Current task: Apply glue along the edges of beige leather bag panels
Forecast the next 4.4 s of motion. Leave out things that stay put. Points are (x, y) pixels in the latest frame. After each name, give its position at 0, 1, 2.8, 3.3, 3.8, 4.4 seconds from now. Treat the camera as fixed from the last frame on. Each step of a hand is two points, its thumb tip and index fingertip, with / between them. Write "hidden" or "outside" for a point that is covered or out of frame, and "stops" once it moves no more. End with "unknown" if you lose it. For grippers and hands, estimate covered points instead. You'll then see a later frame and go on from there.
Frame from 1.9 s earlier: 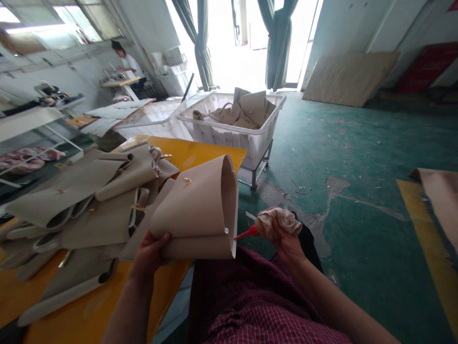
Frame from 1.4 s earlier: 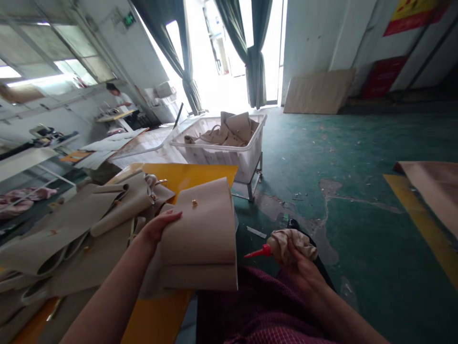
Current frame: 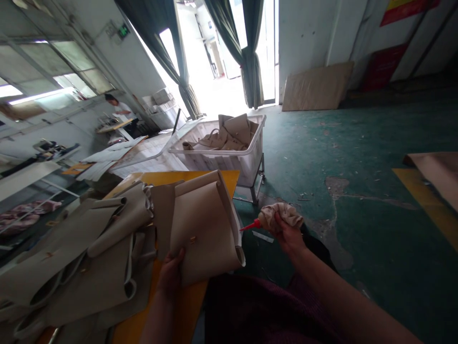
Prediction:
beige leather bag body: (203, 229) (201, 230) (202, 229) (202, 229) (203, 230) (198, 248)
rag-wrapped glue bottle with red nozzle: (276, 218) (274, 217) (279, 232) (280, 236) (282, 239) (262, 197)
left hand: (188, 246)/(185, 242) (187, 249)/(183, 243) (186, 248)/(184, 243) (187, 249)/(183, 243) (188, 249)/(184, 242) (175, 260)/(175, 253)
right hand: (274, 212)/(279, 210) (271, 211)/(277, 208) (275, 230)/(286, 226) unknown

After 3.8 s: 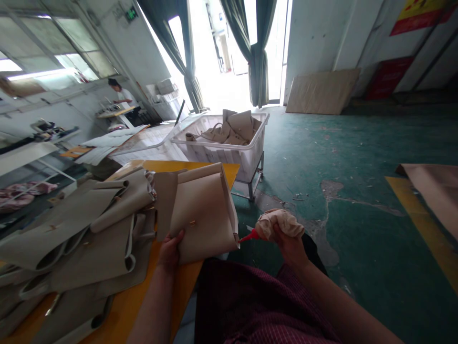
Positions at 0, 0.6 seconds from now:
beige leather bag body: (201, 215) (196, 231)
rag-wrapped glue bottle with red nozzle: (274, 226) (259, 189)
left hand: (187, 230)/(182, 225) (174, 238)/(174, 234)
right hand: (272, 223)/(280, 220) (262, 188)/(260, 183)

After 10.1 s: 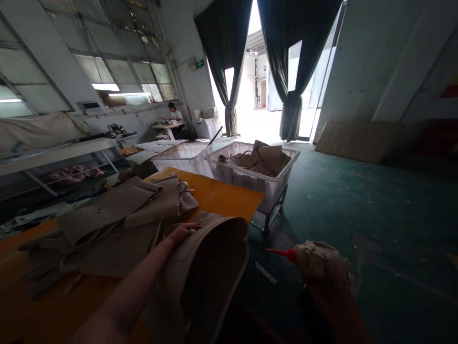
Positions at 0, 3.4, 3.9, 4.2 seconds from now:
beige leather bag body: (200, 275) (220, 261) stops
rag-wrapped glue bottle with red nozzle: (316, 261) (285, 240) (284, 247) (285, 260)
left hand: (192, 232)/(200, 228) (208, 223)/(211, 221) stops
right hand: (327, 258)/(317, 245) (282, 236)/(284, 232) (281, 243)/(283, 238) (281, 255)/(284, 249)

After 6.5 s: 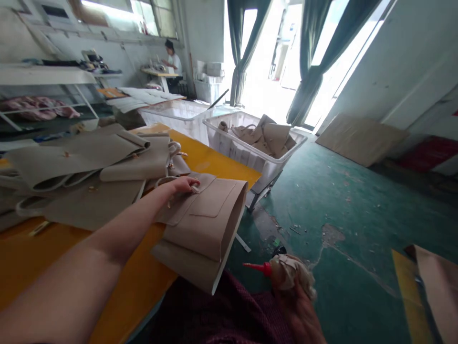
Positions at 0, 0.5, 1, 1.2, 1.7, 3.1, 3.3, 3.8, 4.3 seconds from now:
beige leather bag body: (204, 227) (213, 203) (198, 213) (199, 220) (200, 219) (196, 213) (192, 213) (188, 214) (189, 215)
rag-wrapped glue bottle with red nozzle: hidden hidden (294, 244) (284, 237) (274, 231) (275, 250) (278, 249) (278, 246) (280, 240)
left hand: (192, 193)/(199, 188) (197, 178)/(188, 171) (179, 210)/(163, 213) (181, 215)/(167, 222) (181, 216)/(167, 224) (173, 219)/(157, 235) (164, 225)/(152, 242) (160, 231)/(145, 253) (161, 234)/(146, 254)

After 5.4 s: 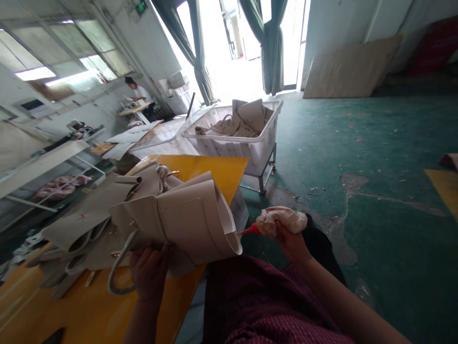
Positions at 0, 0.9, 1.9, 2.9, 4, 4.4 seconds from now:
beige leather bag body: (188, 224) (186, 225) (181, 228) (181, 273) (214, 257) (205, 262)
rag-wrapped glue bottle with red nozzle: (277, 222) (271, 216) (277, 225) (278, 235) (311, 224) (318, 221)
left hand: (172, 245)/(163, 265) (170, 247)/(161, 265) (166, 254)/(159, 276) (134, 326)/(113, 302) (198, 280)/(193, 253) (179, 284)/(173, 263)
right hand: (275, 220)/(275, 214) (271, 213)/(269, 208) (273, 225)/(274, 219) (281, 233)/(268, 208) unknown

